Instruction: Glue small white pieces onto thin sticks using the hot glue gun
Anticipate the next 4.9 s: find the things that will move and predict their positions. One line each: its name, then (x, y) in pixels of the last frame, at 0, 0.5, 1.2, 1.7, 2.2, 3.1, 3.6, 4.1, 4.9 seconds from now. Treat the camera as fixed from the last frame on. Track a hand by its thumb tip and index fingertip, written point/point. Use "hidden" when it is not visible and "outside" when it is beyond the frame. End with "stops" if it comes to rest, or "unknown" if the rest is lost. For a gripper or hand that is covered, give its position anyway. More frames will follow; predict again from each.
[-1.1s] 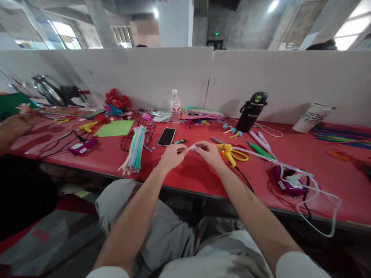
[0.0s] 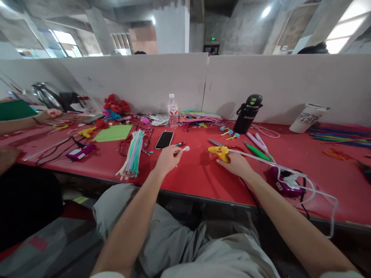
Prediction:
thin stick with pale pink head: (185, 149) (188, 153) (189, 153) (190, 153) (189, 153) (178, 145) (176, 145) (176, 145) (183, 142)
yellow hot glue gun: (221, 152) (210, 155) (210, 156) (210, 155) (210, 155) (220, 151) stops
left hand: (183, 151)/(184, 154) (186, 155)/(186, 157) (186, 155)/(187, 157) (186, 155)/(187, 157) (187, 154)/(188, 157) (174, 147)/(175, 149) (172, 146)/(173, 148) (172, 147)/(173, 149) (181, 147)/(182, 150)
right hand: (218, 160)/(223, 158) (205, 161)/(206, 163) (204, 161)/(205, 163) (204, 161)/(204, 163) (205, 161)/(204, 161) (218, 161)/(227, 158) (178, 170)/(177, 169) (173, 165)/(173, 166) (189, 150)/(193, 147)

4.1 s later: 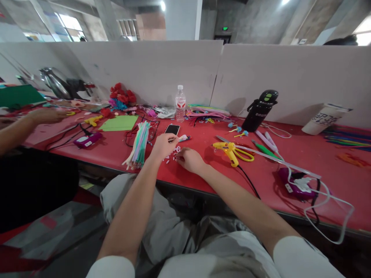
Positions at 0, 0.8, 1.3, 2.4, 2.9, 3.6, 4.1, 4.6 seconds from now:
thin stick with pale pink head: (183, 138) (191, 135) (196, 139) (192, 141) (194, 142) stops
left hand: (179, 140)/(180, 142) (189, 141)/(189, 144) (193, 144)/(192, 146) (188, 144)/(191, 144) stops
right hand: (178, 159)/(178, 159) (197, 144)/(200, 142) (196, 143)/(202, 142) (201, 141)/(201, 145) (199, 142)/(197, 145) (199, 142)/(199, 145) (201, 141)/(202, 144) (200, 143)/(202, 146)

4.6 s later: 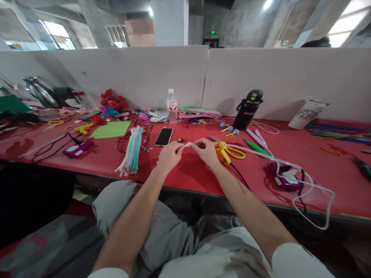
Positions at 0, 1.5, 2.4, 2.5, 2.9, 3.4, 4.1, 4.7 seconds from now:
thin stick with pale pink head: (188, 144) (208, 159) (209, 159) (209, 160) (209, 160) (207, 157) stops
yellow hot glue gun: (221, 148) (221, 148) (221, 148) (221, 148) (221, 148) (220, 146) (228, 155) (228, 156)
left hand: (183, 147)/(186, 147) (205, 160)/(204, 163) (206, 161)/(205, 164) (206, 162)/(205, 164) (206, 160)/(205, 163) (204, 157)/(202, 160) stops
right hand: (192, 144)/(195, 147) (211, 161)/(211, 159) (210, 159)/(211, 160) (211, 159)/(212, 160) (221, 159)/(220, 160) (216, 155)/(221, 154) (223, 161)/(226, 168) (222, 161)/(226, 165)

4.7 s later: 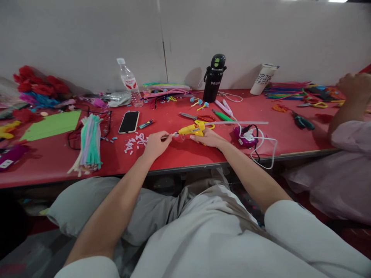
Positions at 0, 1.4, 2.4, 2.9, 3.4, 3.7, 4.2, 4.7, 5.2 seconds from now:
thin stick with pale pink head: (174, 135) (172, 131) (177, 135) (180, 137) (179, 137) (179, 136) (175, 129) (177, 128) (178, 128)
yellow hot glue gun: (194, 130) (196, 127) (195, 122) stops
small white piece: hidden hidden hidden hidden hidden (176, 129) (179, 137) (176, 135) (176, 134)
right hand: (190, 137)/(196, 140) (191, 133)/(191, 132) (151, 137)/(150, 139) (136, 140)/(131, 138) (133, 127)/(133, 128) (177, 129)/(175, 130) (180, 137)/(183, 140) (176, 136)/(178, 140) (176, 135)/(178, 139)

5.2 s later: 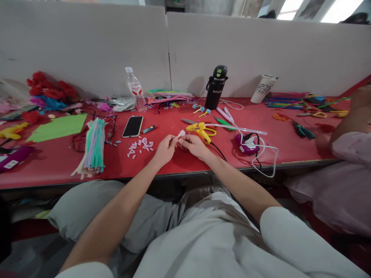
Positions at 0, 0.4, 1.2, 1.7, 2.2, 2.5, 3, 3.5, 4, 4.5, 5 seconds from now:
thin stick with pale pink head: (181, 134) (179, 133) (179, 137) (179, 138) (178, 137) (180, 139) stops

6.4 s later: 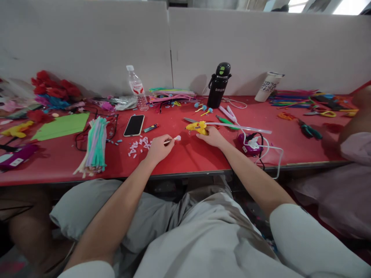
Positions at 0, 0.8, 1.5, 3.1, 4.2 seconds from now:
thin stick with pale pink head: (177, 138) (177, 138) (178, 137) (175, 135) (164, 123)
left hand: (175, 141)/(174, 144) (174, 140)/(172, 142) (174, 139)/(173, 142) (171, 136)/(171, 140) (159, 126)/(159, 130)
right hand: (196, 136)/(199, 132) (193, 138)/(199, 144) (193, 141)/(200, 143) (198, 138)/(201, 134) (142, 147)/(142, 143)

